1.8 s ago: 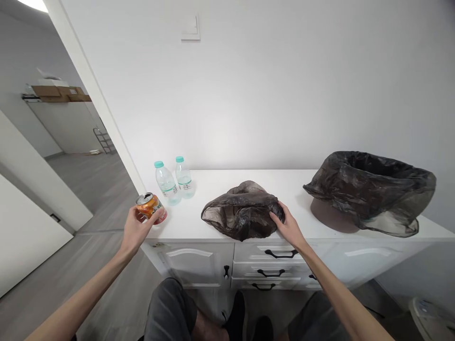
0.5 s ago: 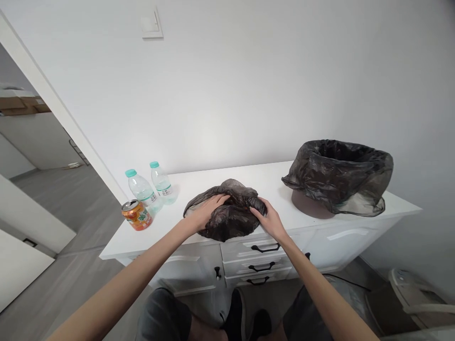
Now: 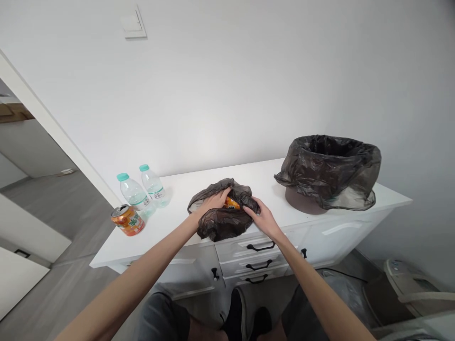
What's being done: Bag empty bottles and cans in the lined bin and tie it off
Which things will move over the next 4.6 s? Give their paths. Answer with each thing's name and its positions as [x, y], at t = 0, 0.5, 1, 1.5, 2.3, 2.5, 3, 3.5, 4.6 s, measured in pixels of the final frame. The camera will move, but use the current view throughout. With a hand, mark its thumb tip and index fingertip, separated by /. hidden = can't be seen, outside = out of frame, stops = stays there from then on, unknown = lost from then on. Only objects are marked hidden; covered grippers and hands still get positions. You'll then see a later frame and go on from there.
orange soda can: [231, 203] [220, 196] [138, 214] [145, 226] [147, 219] stops
loose black plastic bag: [224, 211] [223, 214] [222, 219] [225, 219] [222, 220] [220, 226] [190, 283] [170, 285] [220, 229]
left hand: [232, 212]/[231, 188] [219, 209]/[222, 188] [147, 220]/[153, 205] [159, 229]/[147, 224] [170, 246]/[167, 234] [170, 233]/[168, 224] [172, 242]/[177, 240] [134, 238]/[144, 240] [202, 227]/[203, 212]
right hand: [245, 207]/[247, 197] [254, 201]/[248, 205] [255, 202]/[252, 207] [256, 204]/[254, 210] [256, 204]/[254, 208] [255, 215]/[253, 212] [241, 249]/[236, 249] [201, 233]/[204, 221] [252, 206]/[254, 204]

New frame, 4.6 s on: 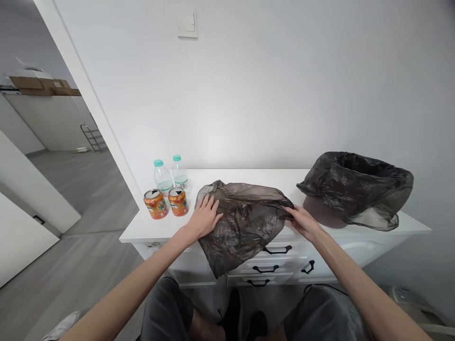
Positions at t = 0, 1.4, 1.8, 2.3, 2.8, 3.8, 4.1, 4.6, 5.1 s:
loose black plastic bag: [240, 223] [239, 216] [252, 231] [238, 229] [223, 231] [232, 220] [231, 219] [225, 218] [225, 218]
left hand: [228, 217]/[227, 204] [259, 238]/[263, 218] [237, 214]/[238, 203] [246, 244]/[253, 233] unknown
right hand: [278, 205]/[279, 204] [282, 221]/[287, 233] [281, 255]/[280, 232] [253, 256]/[243, 222] [223, 208]/[222, 204] [248, 219]/[247, 212] [251, 217]/[251, 205] [230, 223]/[232, 211] [212, 231]/[216, 216]

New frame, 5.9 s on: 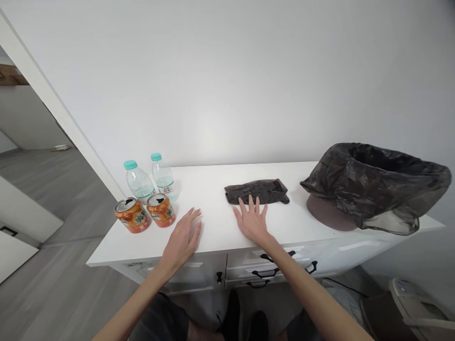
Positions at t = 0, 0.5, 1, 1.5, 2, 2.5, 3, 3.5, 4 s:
clear plastic bottle with teal cap: [162, 175] [162, 175] [162, 175] [162, 175] [162, 175] [162, 175] [162, 175] [170, 111] [220, 161]
loose black plastic bag: [257, 192] [281, 179] [291, 189] stops
small brown waste bin: [353, 196] [353, 196] [351, 198] [331, 195] [232, 197] stops
black bin liner: [377, 185] [377, 185] [365, 186] [341, 181] [232, 186] stops
left hand: [199, 225]/[202, 213] [201, 223]/[201, 213] [201, 227]/[201, 215] [199, 229]/[201, 219] [196, 230]/[199, 222] [195, 233]/[199, 226] [162, 164]/[161, 153] [158, 111]/[159, 87] [226, 149]/[230, 142]
right hand: [232, 211]/[239, 200] [268, 192]/[272, 184] [345, 174]/[347, 151] [334, 174]/[338, 166] [234, 187]/[237, 184] [288, 193]/[283, 188] [277, 209]/[275, 209] stops

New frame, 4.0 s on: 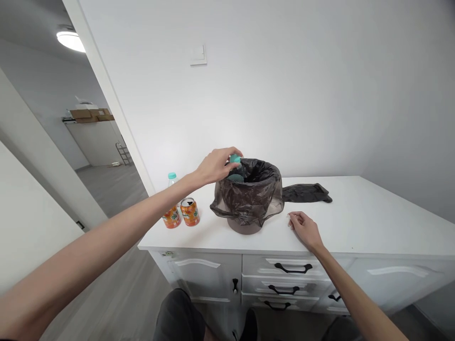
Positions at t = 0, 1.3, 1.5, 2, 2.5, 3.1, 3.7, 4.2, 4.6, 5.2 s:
orange soda can: [171, 217] [171, 217] [171, 217] [171, 217] [171, 217] [171, 217] [166, 204] [233, 160] hidden hidden
orange soda can: [190, 211] [190, 211] [190, 211] [190, 211] [190, 211] [190, 211] [190, 211] [190, 211] [190, 211] [221, 159]
clear plastic bottle with teal cap: [174, 185] [174, 185] [174, 185] [173, 154] [251, 173] hidden hidden hidden hidden hidden
left hand: [240, 161]/[243, 157] [207, 169]/[209, 175] [186, 176]/[182, 170] [169, 151]/[165, 138] [256, 172]/[257, 167] [202, 193]/[198, 180] [173, 200]/[164, 192] [236, 157]/[233, 140] [202, 187]/[198, 178] [212, 163]/[203, 141]

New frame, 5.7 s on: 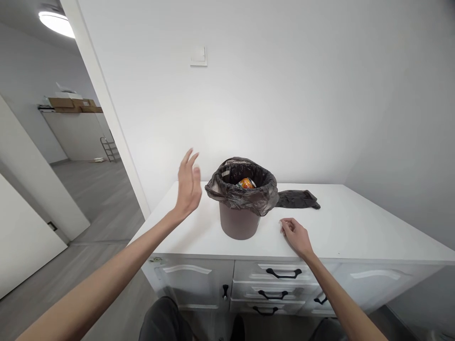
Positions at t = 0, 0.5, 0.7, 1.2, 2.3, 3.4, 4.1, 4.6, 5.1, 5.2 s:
left hand: [197, 169]/[200, 152] [192, 224]/[189, 214] [191, 225]/[189, 214] [190, 225]/[189, 215] [190, 225]/[189, 214] [206, 179]/[211, 184] [203, 161]/[199, 160] [171, 171]/[172, 167] [210, 176]/[217, 173] [212, 161]/[219, 164]
right hand: [282, 222]/[281, 224] [280, 221]/[279, 224] [279, 221]/[279, 224] [280, 222]/[280, 225] [279, 220]/[278, 223] [274, 181]/[268, 193] [268, 160]/[278, 154] [326, 192]/[331, 187] [267, 191]/[269, 179] [270, 163]/[266, 162]

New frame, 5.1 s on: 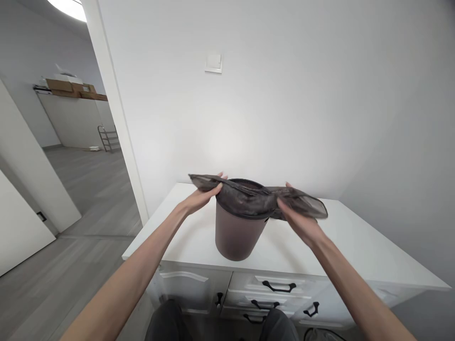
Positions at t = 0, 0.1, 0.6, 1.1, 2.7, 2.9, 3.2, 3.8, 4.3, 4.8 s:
left hand: [223, 190]/[228, 185] [227, 175]/[231, 177] [236, 156]/[232, 163] [251, 167]/[247, 170] [247, 190]/[249, 188] [244, 190]/[250, 187] [243, 189]/[250, 196] [248, 165]/[250, 189] [237, 175]/[237, 183] [240, 164]/[240, 174]
right hand: [279, 210]/[279, 197] [284, 183]/[278, 179] [264, 158]/[264, 166] [238, 182]/[235, 178] [251, 159]/[250, 179] [250, 168]/[264, 185] [265, 192]/[261, 194] [260, 174]/[253, 181] [267, 197]/[252, 200] [268, 208]/[268, 211]

